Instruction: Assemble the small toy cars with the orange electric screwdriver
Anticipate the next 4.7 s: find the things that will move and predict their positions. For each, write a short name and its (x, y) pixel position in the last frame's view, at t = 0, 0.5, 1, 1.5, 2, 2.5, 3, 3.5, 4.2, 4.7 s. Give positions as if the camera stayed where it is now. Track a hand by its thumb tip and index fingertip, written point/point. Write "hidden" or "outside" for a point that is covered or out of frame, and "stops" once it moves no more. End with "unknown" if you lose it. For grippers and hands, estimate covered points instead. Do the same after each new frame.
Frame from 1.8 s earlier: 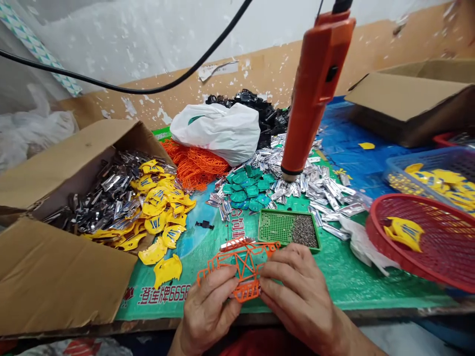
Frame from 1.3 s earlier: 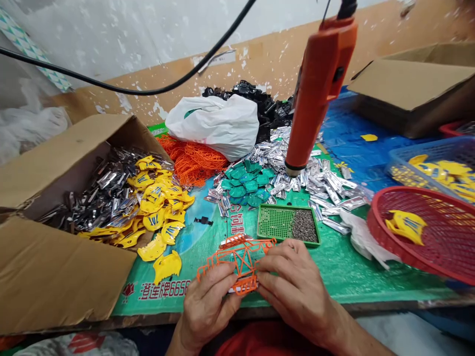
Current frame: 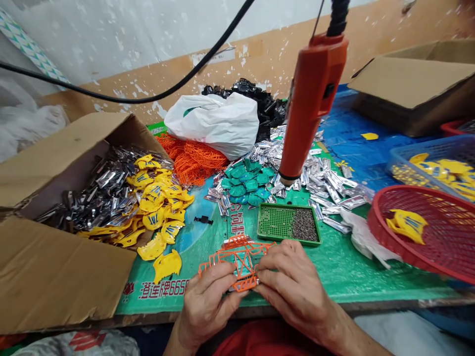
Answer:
orange toy car frame: (239, 261) (246, 256) (242, 249) (241, 249) (240, 249) (241, 249) (228, 288) (233, 259) stops
orange electric screwdriver: (310, 109) (310, 109) (310, 109) (310, 109) (310, 109) (310, 109) (310, 109) (310, 109) (289, 148) (288, 154)
silver toy car side panel: hidden (243, 280) (238, 274) (234, 269) (241, 268) (248, 266) (238, 262) (234, 245) stops
left hand: (240, 286)/(239, 280) (242, 285)/(241, 277) (234, 274)/(240, 270) (228, 278)/(238, 275) (229, 274)/(238, 275) (234, 271)/(245, 263) (238, 275)/(240, 274) (238, 250)/(237, 257) (238, 246)/(237, 251) (240, 247)/(238, 252)
right hand: (256, 280)/(255, 282) (266, 274)/(260, 272) (260, 269)/(253, 265) (261, 267)/(251, 265) (259, 267)/(252, 265) (253, 267)/(252, 269) (239, 264)/(251, 266) unknown

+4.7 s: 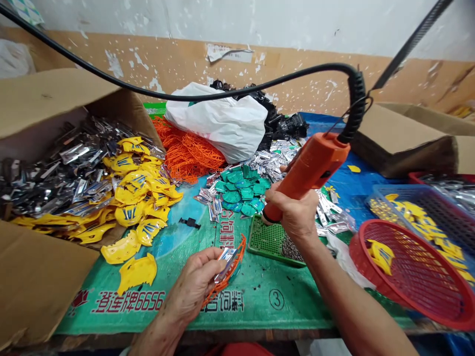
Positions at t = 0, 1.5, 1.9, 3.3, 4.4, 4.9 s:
orange toy car frame: (226, 273) (240, 265) (237, 268) (231, 270) (231, 271) (237, 261)
orange electric screwdriver: (306, 174) (314, 207) (295, 207) hidden (308, 183) (326, 179)
left hand: (233, 261)/(229, 267) (241, 263)/(239, 266) (241, 262)/(241, 263) (235, 260)/(233, 262) (231, 261)/(233, 263) (238, 256)/(239, 260)
right hand: (266, 191)/(273, 192) (261, 224)/(280, 175) (248, 226)/(266, 198) unknown

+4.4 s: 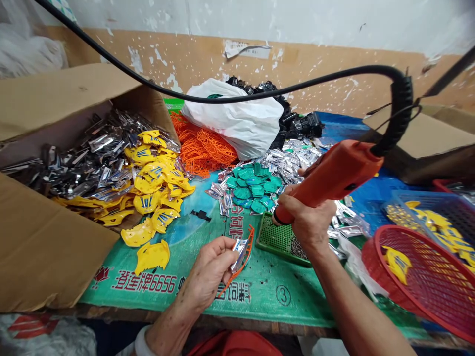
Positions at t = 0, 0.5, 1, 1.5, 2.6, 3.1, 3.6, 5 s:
orange toy car frame: (240, 262) (247, 254) (247, 257) (246, 262) hidden (247, 257) (246, 256) (123, 317)
orange electric screwdriver: (327, 180) (347, 177) hidden hidden hidden hidden (343, 172) hidden
yellow toy car hood: (152, 256) (152, 256) (152, 256) (152, 256) (152, 256) (152, 256) (152, 256) (143, 260)
silver toy car side panel: (239, 250) (243, 247) (246, 248) (250, 250) hidden (251, 251) (243, 249) (104, 348)
right hand: (280, 194)/(289, 192) (291, 190)/(303, 182) (292, 239)/(307, 181) (282, 238)/(296, 179) (254, 253)/(266, 214) (258, 264)/(266, 238) (296, 199)/(330, 160) (166, 257)/(169, 256)

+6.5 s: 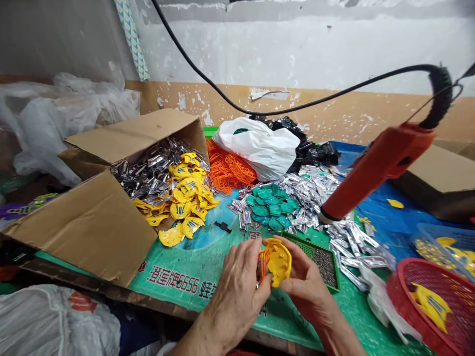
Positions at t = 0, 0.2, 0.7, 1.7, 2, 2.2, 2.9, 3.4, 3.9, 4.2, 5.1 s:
orange toy car frame: (263, 269) (267, 274) (273, 277) (268, 273) (269, 274) (271, 275) (270, 275) (268, 272) (275, 278) (272, 277) (271, 278)
yellow toy car hood: (278, 262) (282, 268) (287, 272) (279, 270) (278, 271) (278, 271) (276, 270) (276, 265) (279, 271) (278, 270) (277, 267)
left hand: (266, 274)/(264, 240) (287, 298)/(271, 248) (299, 326)/(276, 251) (281, 296)/(278, 263) (281, 296)/(278, 262) (286, 299)/(275, 259) (285, 300)/(273, 262) (281, 296)/(276, 262) (277, 292)/(280, 267) (273, 289)/(281, 274) (278, 292)/(277, 267)
right hand: (284, 287)/(276, 240) (289, 295)/(279, 244) (293, 304)/(280, 248) (279, 307)/(274, 250) (280, 310)/(276, 252) (281, 310)/(277, 252) (278, 311)/(276, 256) (275, 305)/(276, 252) (277, 310)/(282, 258) (276, 313)/(282, 259) (275, 305)/(282, 259)

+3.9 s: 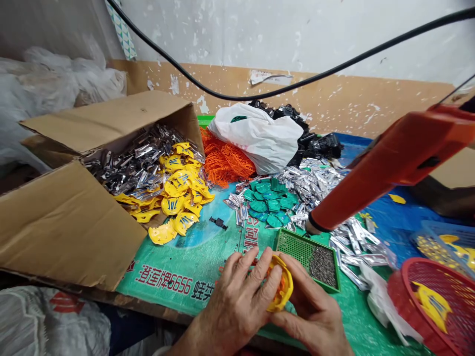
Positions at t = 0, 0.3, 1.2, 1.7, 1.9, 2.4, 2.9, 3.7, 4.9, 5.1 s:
orange toy car frame: (273, 283) (270, 281) (269, 282) (269, 281) (268, 280) (269, 280) (270, 276) (253, 328) (254, 318) (255, 312)
orange electric screwdriver: (386, 166) (386, 166) (386, 166) (386, 166) (386, 166) (386, 166) (386, 166) (386, 166) (372, 174) (360, 191)
yellow toy car hood: (281, 284) (279, 283) (278, 282) (277, 282) (276, 281) (277, 282) (276, 279) (262, 276) (260, 271) (260, 269)
left hand: (276, 298)/(279, 270) (271, 295)/(280, 279) (276, 297)/(276, 270) (275, 298)/(275, 270) (276, 299)/(275, 269) (277, 299)/(276, 273) (275, 303)/(277, 270) (259, 271)/(267, 283) stops
right hand: (275, 317)/(282, 261) (274, 321)/(282, 262) (273, 311)/(282, 262) (269, 310)/(279, 260) (268, 309)/(278, 260) (269, 310)/(279, 262) (268, 309)/(281, 259) (263, 273)/(262, 271) (312, 205)/(315, 171) (299, 215)/(305, 188)

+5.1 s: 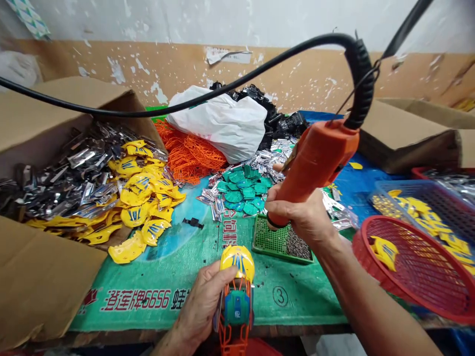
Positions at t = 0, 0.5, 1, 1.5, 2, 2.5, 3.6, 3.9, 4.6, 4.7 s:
orange electric screwdriver: (312, 170) (313, 179) (308, 180) (322, 176) (321, 203) (301, 205) (357, 200) (325, 182) (318, 183) (318, 183)
left hand: (240, 267)/(244, 273) (244, 265)/(246, 273) (243, 265)/(247, 272) (246, 266)/(249, 271) (250, 266)/(255, 271) (248, 265)/(254, 268) (245, 267)/(250, 272) (245, 264)/(248, 269) stops
right hand: (265, 202)/(269, 173) (268, 201)/(273, 201) (266, 203)/(271, 190) (273, 199)/(282, 197) (272, 232)/(292, 177) (255, 236)/(276, 183) (281, 219)/(302, 176) (274, 202)/(282, 202) (270, 203)/(277, 203) (269, 203)/(277, 202)

